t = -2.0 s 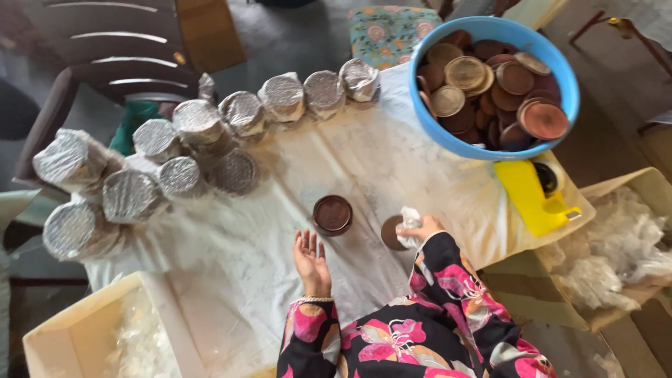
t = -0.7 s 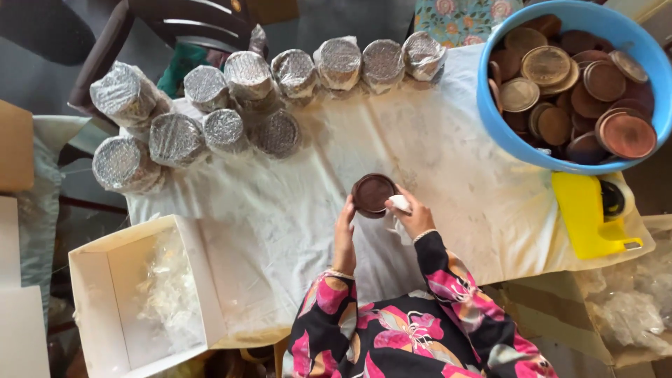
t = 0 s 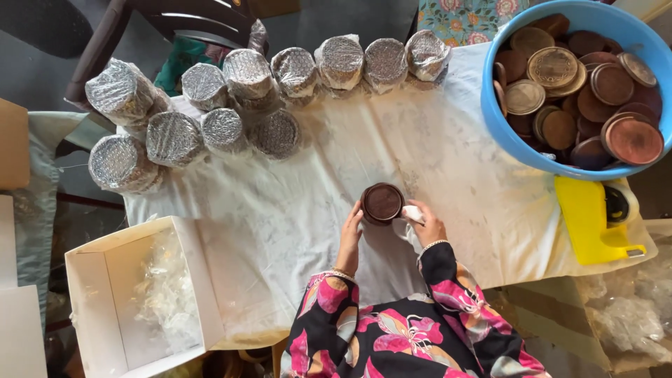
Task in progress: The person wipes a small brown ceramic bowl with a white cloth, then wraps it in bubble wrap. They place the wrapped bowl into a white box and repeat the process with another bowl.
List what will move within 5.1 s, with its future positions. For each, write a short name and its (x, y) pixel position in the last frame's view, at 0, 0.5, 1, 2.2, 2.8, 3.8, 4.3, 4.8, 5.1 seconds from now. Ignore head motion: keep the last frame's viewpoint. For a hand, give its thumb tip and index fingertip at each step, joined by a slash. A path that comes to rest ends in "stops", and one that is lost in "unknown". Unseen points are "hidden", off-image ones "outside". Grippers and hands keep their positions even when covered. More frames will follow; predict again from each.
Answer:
white wiping cloth: (413, 217) (376, 213) (256, 220) (256, 230) stops
clear bubble wrap piece: hidden hidden hidden hidden hidden outside outside (388, 216) (389, 222)
left hand: (360, 211)/(358, 199) (382, 229)/(371, 207) (274, 241)/(249, 227) (337, 245)/(340, 237) (332, 248)/(334, 241) (330, 233)/(332, 228) (346, 235)/(349, 229) (381, 233)/(367, 206) (378, 223)/(372, 203)
right hand: (405, 211)/(413, 199) (411, 210)/(384, 204) (374, 246)/(369, 223) (368, 211)/(403, 168) (376, 221)/(412, 179) (612, 286)/(603, 289) outside (419, 215)/(417, 204) (402, 224)/(409, 198)

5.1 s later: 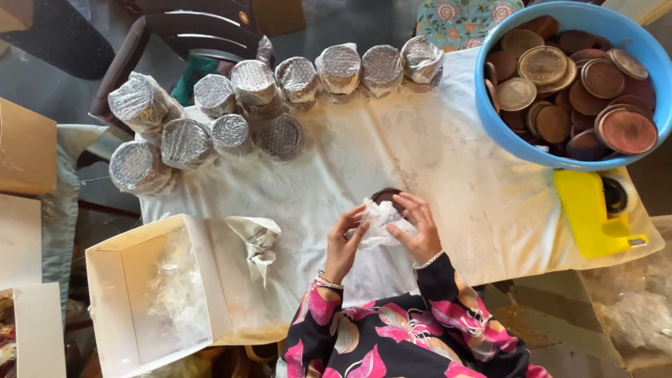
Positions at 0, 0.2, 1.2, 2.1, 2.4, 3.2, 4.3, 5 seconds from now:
clear bubble wrap piece: (379, 223) (374, 229) (380, 216) (399, 205) (384, 210) (381, 226) (348, 224) (370, 242)
left hand: (367, 223)/(361, 205) (361, 220)/(355, 199) (362, 219)/(349, 198) (376, 242)/(374, 232) (353, 226)/(346, 224) (352, 224)/(350, 209) (347, 218)/(343, 195) (342, 216)/(338, 203)
right hand: (390, 224)/(395, 198) (389, 229)/(387, 204) (398, 222)/(402, 191) (433, 202)/(438, 188) (423, 206)/(428, 192) (421, 212)/(417, 211) (386, 224)/(394, 213) (422, 205)/(421, 202)

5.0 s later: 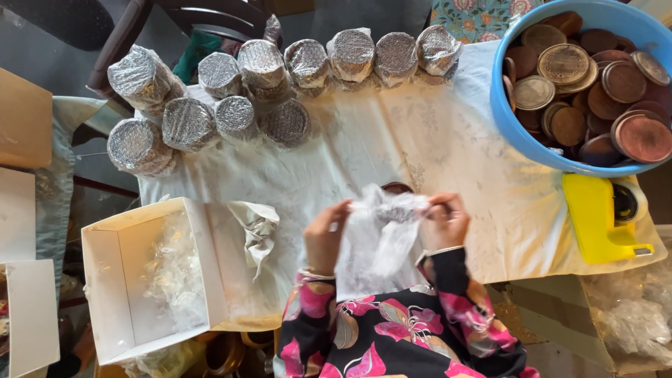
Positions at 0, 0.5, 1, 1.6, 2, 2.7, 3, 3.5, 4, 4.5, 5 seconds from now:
clear bubble wrap piece: (378, 239) (377, 240) (370, 250) (385, 232) (387, 233) (381, 240) (372, 247) (373, 251) (376, 248) (382, 252) (384, 252)
left hand: (352, 212)/(348, 199) (325, 205)/(325, 194) (355, 210)/(361, 201) (361, 222)/(350, 210) (363, 223)/(356, 215) (338, 212)/(339, 214) (338, 206)/(337, 210) (361, 214)/(362, 211) (359, 218)/(357, 210) (383, 228)/(375, 208) (378, 222)/(377, 218)
right hand: (434, 205)/(433, 202) (442, 203)/(441, 191) (378, 235)/(385, 209) (418, 203)/(414, 199) (426, 200)/(418, 199) (424, 202)/(424, 196) (402, 220)/(403, 212) (388, 223)/(388, 216) (394, 225)/(397, 214) stops

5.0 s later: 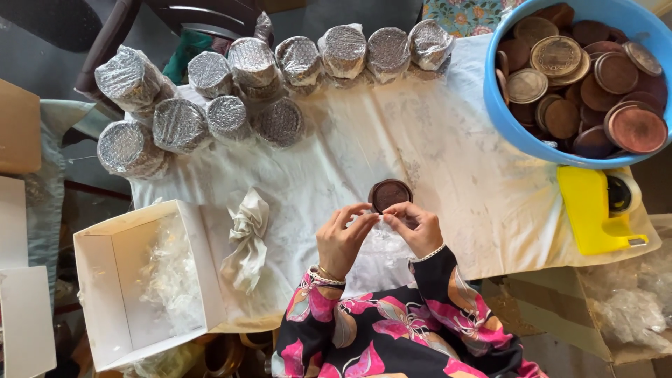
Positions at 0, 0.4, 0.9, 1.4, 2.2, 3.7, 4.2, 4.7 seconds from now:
clear bubble wrap piece: (381, 249) (381, 251) (382, 250) (381, 251) (382, 248) (385, 245) (385, 247) (367, 241)
left hand: (375, 219)/(374, 215) (374, 223)/(378, 216) (376, 220)/(375, 215) (372, 217)/(370, 214) (375, 216)/(372, 211) (376, 213)/(374, 213) (383, 219)/(382, 222) (343, 206)/(345, 207)
right hand: (388, 217)/(390, 213) (389, 219)/(389, 217) (387, 221)/(385, 218) (384, 217)/(384, 215) (394, 214)/(395, 213) (398, 210)/(395, 211) (394, 210)/(391, 213) (393, 235)/(392, 231)

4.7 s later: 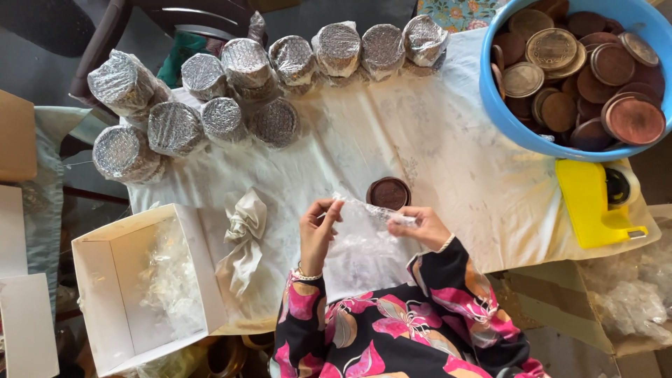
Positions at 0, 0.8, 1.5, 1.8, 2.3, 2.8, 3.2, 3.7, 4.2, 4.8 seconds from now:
clear bubble wrap piece: (364, 239) (382, 235) (377, 237) (364, 243) (367, 242) (357, 244) (350, 237) (357, 244) (376, 244) (348, 240)
left hand: (339, 205)/(341, 206) (370, 226)/(363, 208) (356, 205)/(362, 210) (341, 200)/(350, 207) (336, 202)/(327, 195) (340, 204)/(347, 206) (308, 189)/(320, 191) (299, 204)/(287, 190) (378, 214)/(372, 192) (325, 193)/(331, 189)
right hand: (390, 232)/(389, 228) (406, 205)/(398, 208) (403, 204)/(397, 209) (390, 229)/(384, 218) (395, 201)/(388, 205) (386, 230)/(385, 212) (393, 212)/(388, 206) (402, 196)/(398, 193) (383, 212)/(378, 201) (390, 211)/(385, 199)

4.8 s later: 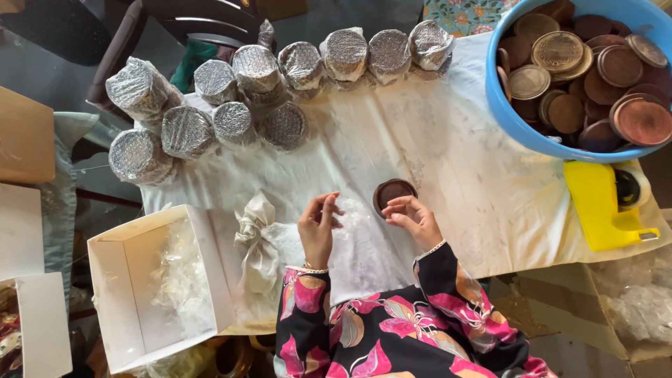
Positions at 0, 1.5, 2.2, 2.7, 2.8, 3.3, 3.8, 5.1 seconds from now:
clear bubble wrap piece: (354, 244) (378, 249) (377, 251) (378, 245) (378, 245) (389, 245) (387, 247) (386, 250)
left hand: (331, 197)/(337, 193) (376, 215)/(371, 213) (369, 212)/(367, 209) (363, 218)/(357, 202) (363, 218)/(357, 206) (387, 217)/(383, 213) (376, 220)/(373, 216) (379, 217)/(377, 212)
right hand: (396, 216)/(392, 203) (385, 213)/(391, 208) (390, 213)/(396, 214) (400, 208)/(400, 210) (400, 207)/(399, 212) (399, 207)/(396, 209) (384, 224)/(385, 217) (390, 220)/(389, 217)

